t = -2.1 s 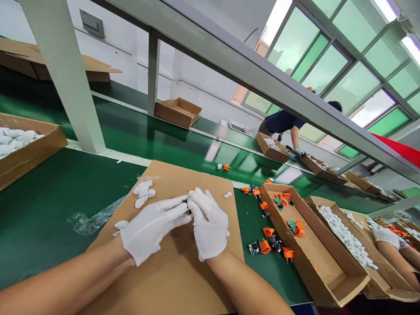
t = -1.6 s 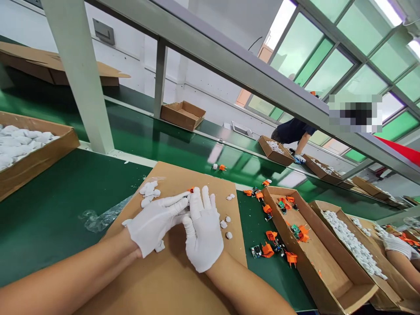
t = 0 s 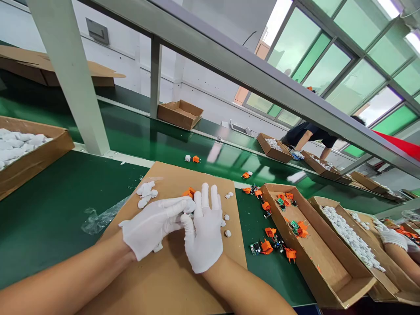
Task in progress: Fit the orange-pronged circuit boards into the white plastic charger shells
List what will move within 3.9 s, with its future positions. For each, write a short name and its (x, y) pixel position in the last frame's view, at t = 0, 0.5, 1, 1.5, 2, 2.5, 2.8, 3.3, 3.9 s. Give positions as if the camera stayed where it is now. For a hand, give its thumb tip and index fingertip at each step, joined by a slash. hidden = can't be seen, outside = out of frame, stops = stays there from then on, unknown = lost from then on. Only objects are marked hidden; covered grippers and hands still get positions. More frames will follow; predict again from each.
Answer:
orange-pronged circuit board: (190, 198) (190, 203) (192, 216) (194, 202) (193, 208) (198, 200) (197, 198) (197, 201) (196, 205)
left hand: (191, 202)/(194, 211) (190, 205)/(196, 212) (195, 211)/(198, 222) (193, 208)/(191, 224) unknown

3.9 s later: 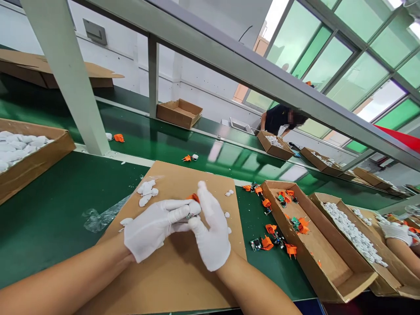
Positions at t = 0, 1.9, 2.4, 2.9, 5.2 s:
orange-pronged circuit board: (194, 202) (190, 209) (192, 211) (190, 202) (198, 201)
left hand: (195, 208)/(201, 214) (187, 210)/(192, 208) (194, 209)/(203, 215) (193, 207)/(201, 214) (196, 212)/(201, 210)
right hand: (187, 218)/(191, 191) (192, 204)/(188, 197) (193, 204)/(190, 194) unknown

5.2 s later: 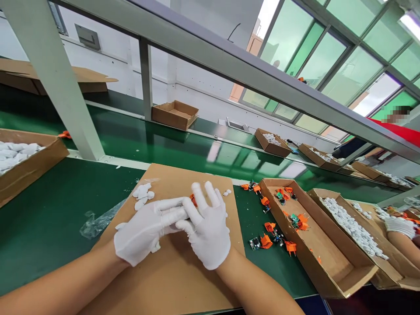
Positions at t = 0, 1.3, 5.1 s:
orange-pronged circuit board: (193, 202) (111, 145) (111, 145)
left hand: (191, 214)/(197, 211) (143, 216)/(155, 215) (172, 191)/(177, 183)
right hand: (178, 218)/(182, 197) (178, 201)/(183, 196) (198, 210)/(194, 209)

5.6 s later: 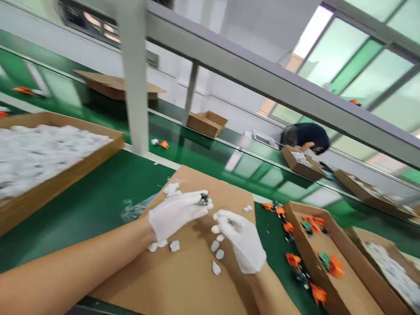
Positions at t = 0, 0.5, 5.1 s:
orange-pronged circuit board: (209, 206) (216, 215) (217, 225)
right hand: (214, 217)/(213, 212) (220, 218)/(213, 209) (221, 225)/(218, 204)

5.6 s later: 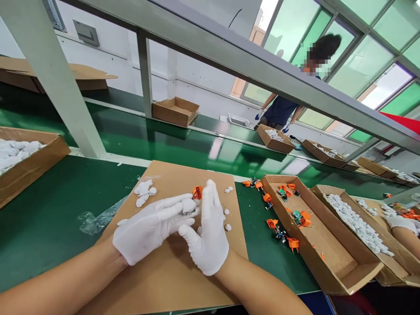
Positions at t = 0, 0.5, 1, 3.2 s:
orange-pronged circuit board: (196, 198) (198, 204) (192, 216) (195, 193)
left hand: (188, 208)/(201, 198) (193, 207)/(199, 212) unknown
right hand: (178, 230)/(207, 188) (183, 218)/(190, 188) (188, 222)/(181, 200) (196, 211)/(194, 196)

